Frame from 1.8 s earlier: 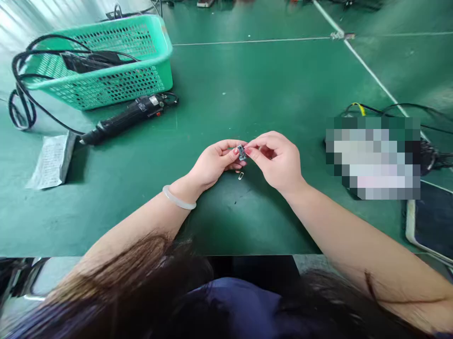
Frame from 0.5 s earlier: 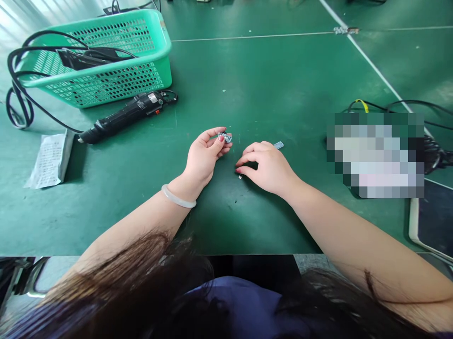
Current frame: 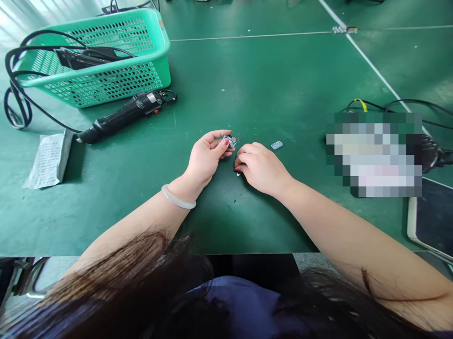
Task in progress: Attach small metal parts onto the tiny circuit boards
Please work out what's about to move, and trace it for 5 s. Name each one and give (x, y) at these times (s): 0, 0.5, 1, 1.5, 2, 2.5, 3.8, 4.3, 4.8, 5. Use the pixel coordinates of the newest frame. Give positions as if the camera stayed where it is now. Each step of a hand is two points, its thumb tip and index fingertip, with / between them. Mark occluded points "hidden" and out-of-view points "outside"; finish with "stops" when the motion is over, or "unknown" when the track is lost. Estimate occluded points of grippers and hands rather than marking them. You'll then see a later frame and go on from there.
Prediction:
tiny circuit board: (229, 141) (230, 141) (229, 141) (245, 156) (244, 157) (231, 143) (238, 150) (241, 149) (243, 150) (250, 143)
left hand: (230, 138)/(231, 133) (228, 138)/(230, 132) (227, 135)/(231, 132) (249, 152)/(250, 156) (248, 150)/(249, 157) (229, 137)/(229, 137) (250, 148)/(238, 146) (247, 148)/(239, 145) (248, 149)/(242, 138) (245, 163)/(241, 153)
right hand: (237, 164)/(237, 172) (233, 160)/(233, 168) (242, 150)/(240, 159) (252, 145)/(252, 156) (250, 147)/(246, 158) (242, 165)/(239, 165) (244, 151)/(242, 152) (241, 156)/(239, 147) (244, 155)/(240, 148) (249, 150)/(248, 143)

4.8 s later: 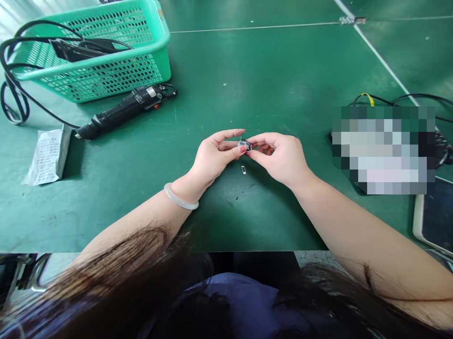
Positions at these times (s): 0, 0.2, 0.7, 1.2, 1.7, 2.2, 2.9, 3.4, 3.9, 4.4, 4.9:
tiny circuit board: (245, 146) (252, 139) (253, 139) (250, 143) (246, 152) (245, 153) (245, 152) (245, 146) (244, 145) (243, 145) (233, 146)
small silver metal clip: (243, 170) (243, 170) (243, 164) (244, 167) (243, 150) (243, 151) (243, 152) hidden hidden hidden hidden
left hand: (251, 145)/(245, 134) (247, 159)/(243, 149) (239, 164)/(237, 164) (239, 161)/(238, 164) (240, 147)/(237, 151) (239, 148)/(235, 151) (239, 152)/(235, 148) (240, 149)/(239, 146) (240, 149)/(239, 145) (244, 150)/(243, 145) (237, 145)/(240, 145)
right hand: (246, 151)/(243, 144) (252, 146)/(250, 139) (254, 147)/(251, 140) (252, 151)/(249, 143) (247, 158)/(245, 154) (246, 159)/(246, 155) (245, 157)/(246, 155) (248, 151)/(244, 144) (248, 150)/(245, 145) (248, 150)/(244, 146) (235, 153)/(237, 152)

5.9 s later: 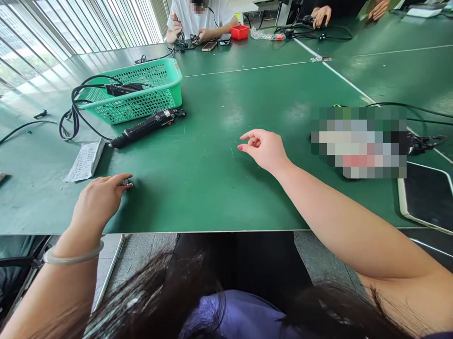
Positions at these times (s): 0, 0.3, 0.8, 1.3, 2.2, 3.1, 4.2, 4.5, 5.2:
tiny circuit board: (127, 184) (125, 184) (126, 186) (126, 185) (151, 167) hidden (237, 145) stops
left hand: (130, 183)/(130, 176) (130, 185)/(125, 175) (128, 183)/(123, 182) (129, 185)/(125, 184) (159, 167)/(159, 162) (225, 134)/(227, 130) (237, 143)/(238, 138) (241, 144)/(240, 141) (244, 146)/(244, 137)
right hand: (238, 147)/(239, 142) (239, 147)/(240, 143) (239, 147)/(239, 144) (241, 147)/(239, 145) (241, 145)/(239, 147) (236, 152)/(232, 150) (237, 141)/(240, 139) (236, 142)/(242, 142) (233, 139)/(247, 143)

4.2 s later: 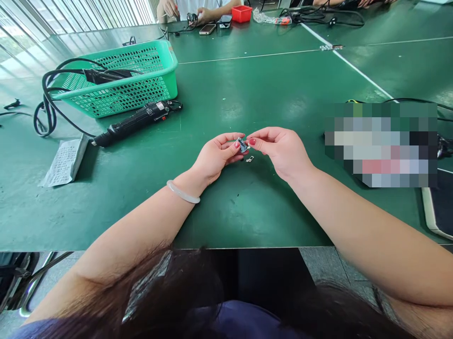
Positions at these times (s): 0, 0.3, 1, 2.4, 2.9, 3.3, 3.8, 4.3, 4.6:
tiny circuit board: (243, 145) (246, 148) (246, 145) (244, 143) (244, 142) (242, 141) (242, 142) (233, 140) (234, 142)
left hand: (241, 143)/(243, 137) (248, 145)/(246, 141) (251, 148)/(251, 137) (248, 153)/(249, 134) (247, 152)/(250, 134) (249, 147)/(249, 135) (247, 147)/(248, 139) (237, 143)/(238, 132) (238, 144)/(238, 134)
right hand: (243, 142)/(247, 139) (243, 143)/(249, 143) (239, 140)/(254, 144) (248, 142)/(246, 146) (248, 141)/(247, 145) (249, 141)/(246, 146) (247, 142)/(244, 143) (251, 160)/(249, 163) (251, 159)/(250, 163)

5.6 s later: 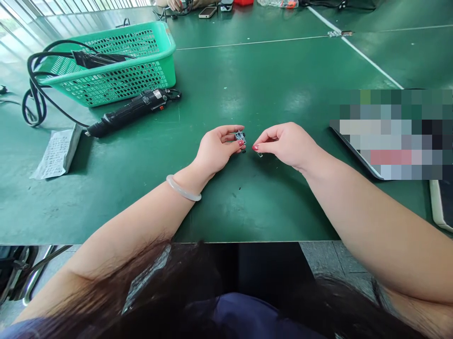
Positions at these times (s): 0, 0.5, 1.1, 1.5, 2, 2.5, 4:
tiny circuit board: (240, 137) (240, 136) (240, 137) (244, 140) (247, 143) (247, 139) (241, 134)
tiny black part: (253, 148) (253, 143) (251, 146) (252, 135) hidden hidden hidden
left hand: (242, 142)/(245, 129) (242, 142)/(245, 129) (244, 143)/(245, 129) (249, 151)/(250, 133) (253, 149)/(245, 141) (254, 147)/(243, 138) (244, 136)/(236, 133)
right hand: (253, 149)/(254, 151) (245, 142)/(250, 145) (247, 148)/(251, 149) (249, 133)/(248, 137) (245, 134)/(245, 137) (245, 132)/(243, 137) (249, 133)/(244, 140)

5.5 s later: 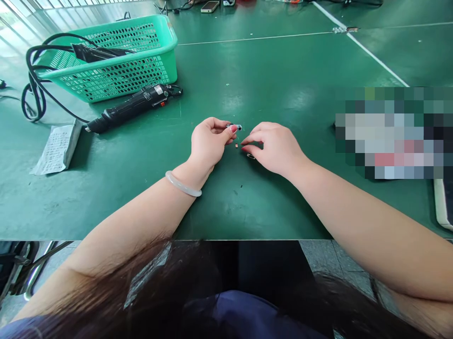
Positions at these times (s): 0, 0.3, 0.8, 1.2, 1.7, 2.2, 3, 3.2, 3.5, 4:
tiny circuit board: (236, 127) (235, 127) (245, 136) (249, 141) (251, 142) (251, 140) (245, 136) stops
small silver metal clip: (251, 156) (251, 156) (251, 156) (251, 156) (251, 156) (251, 156) (251, 155) (250, 155) (250, 155) (262, 144)
tiny copper part: (236, 146) (235, 145) (251, 131) (254, 140) hidden hidden hidden hidden hidden hidden
left hand: (236, 126)/(230, 127) (234, 126)/(229, 127) (247, 138)/(240, 135) (250, 144)/(246, 139) (252, 145)/(245, 141) (254, 141)/(245, 138) (250, 136)/(241, 134) (250, 136)/(240, 134) (250, 138)/(241, 135) (251, 140)/(243, 138)
right hand: (243, 146)/(240, 147) (235, 146)/(234, 146) (256, 132)/(250, 131) (259, 136)/(249, 144) (260, 136)/(249, 147) (265, 130)/(253, 131) (258, 154)/(255, 158) (256, 154)/(254, 158) (258, 150)/(254, 157) (263, 137)/(260, 146)

